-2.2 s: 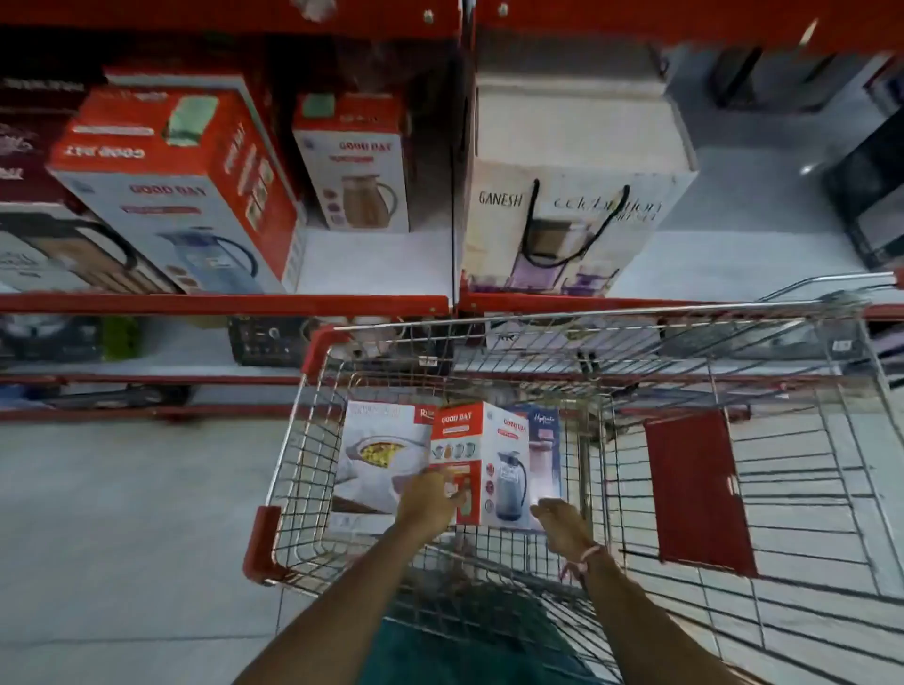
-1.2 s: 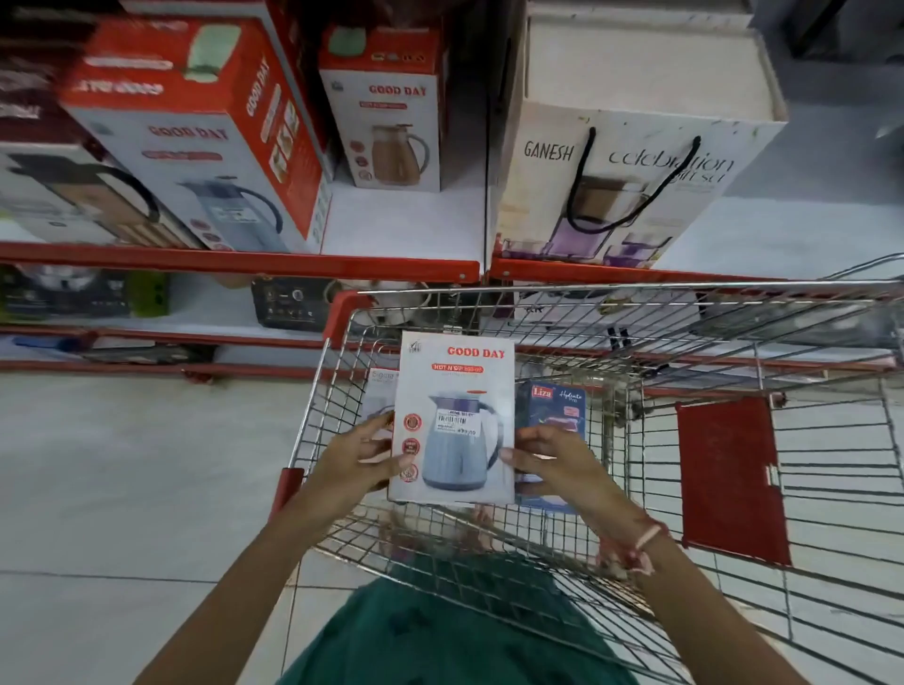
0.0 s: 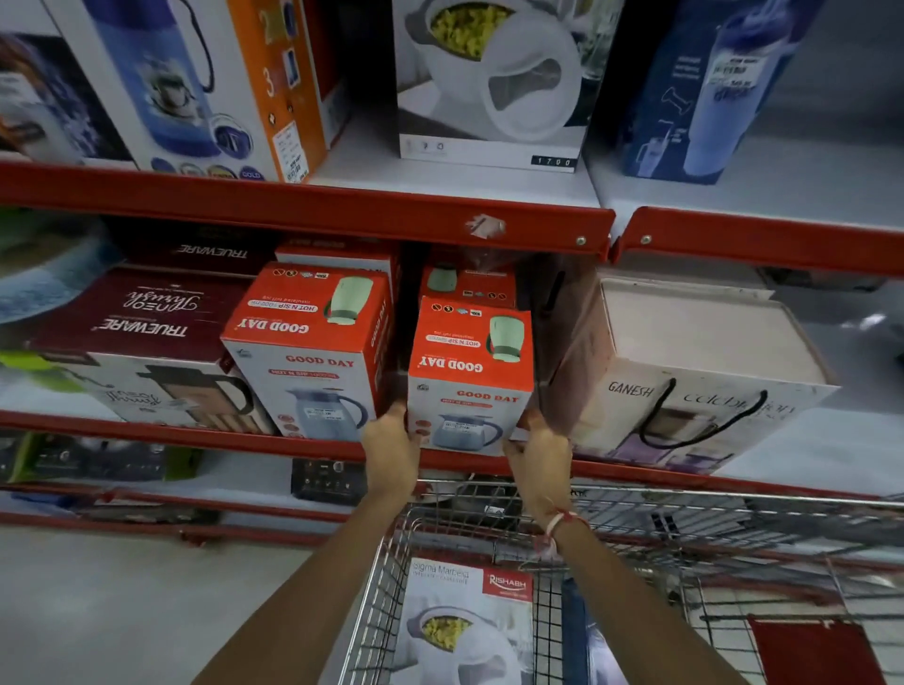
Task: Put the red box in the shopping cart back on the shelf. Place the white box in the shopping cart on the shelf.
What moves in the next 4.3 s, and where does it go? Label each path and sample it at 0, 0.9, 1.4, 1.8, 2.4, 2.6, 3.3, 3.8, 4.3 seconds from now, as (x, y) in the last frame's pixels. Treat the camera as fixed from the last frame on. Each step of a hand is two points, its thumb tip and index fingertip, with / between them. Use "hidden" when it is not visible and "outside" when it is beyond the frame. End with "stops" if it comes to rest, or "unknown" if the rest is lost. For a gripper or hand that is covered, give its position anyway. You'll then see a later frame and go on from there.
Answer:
white Rishabh casserole box: (466, 628) (466, 628) (466, 647) (495, 649) outside outside (692, 336) outside (501, 29)
left hand: (422, 428)/(411, 408) (434, 537)/(422, 492) (428, 670)/(407, 652) outside/(418, 661) outside outside (405, 414)/(373, 291) (388, 112)/outside (392, 160)/(364, 78)
right hand: (506, 438)/(515, 411) (511, 547)/(517, 516) outside/(519, 678) outside/(571, 659) outside/(675, 654) outside/(692, 667) (743, 414)/(846, 313) (656, 99)/outside (598, 148)/(637, 69)

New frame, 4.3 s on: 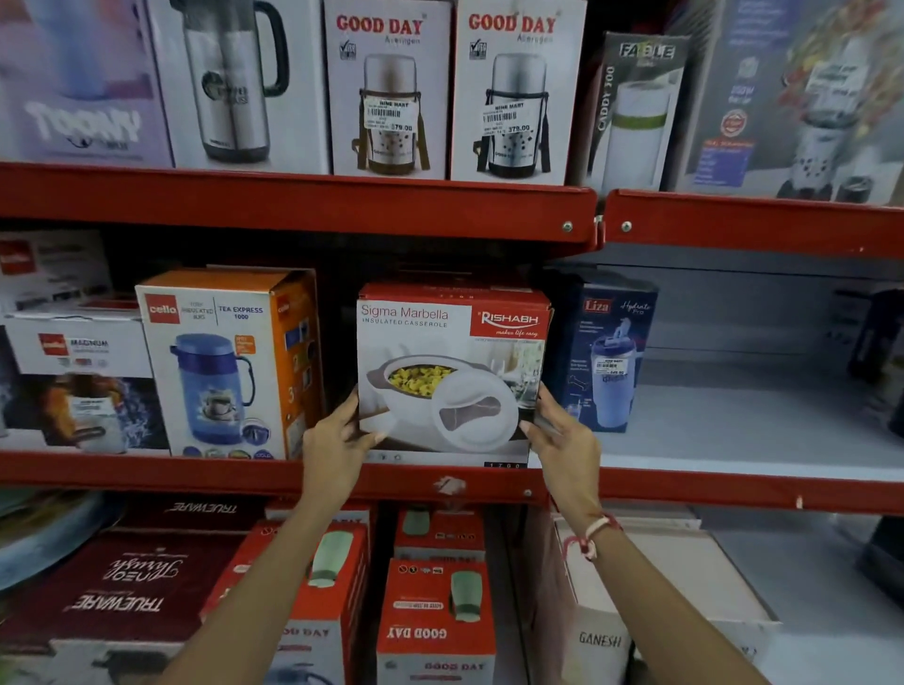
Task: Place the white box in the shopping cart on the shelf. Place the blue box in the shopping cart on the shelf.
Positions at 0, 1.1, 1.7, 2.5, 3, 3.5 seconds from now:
white Rishabh casserole box: (449, 376) (473, 427) stops
left hand: (376, 441)/(359, 388) outside/(535, 666) outside outside outside outside
right hand: (525, 431)/(540, 383) outside outside outside outside outside

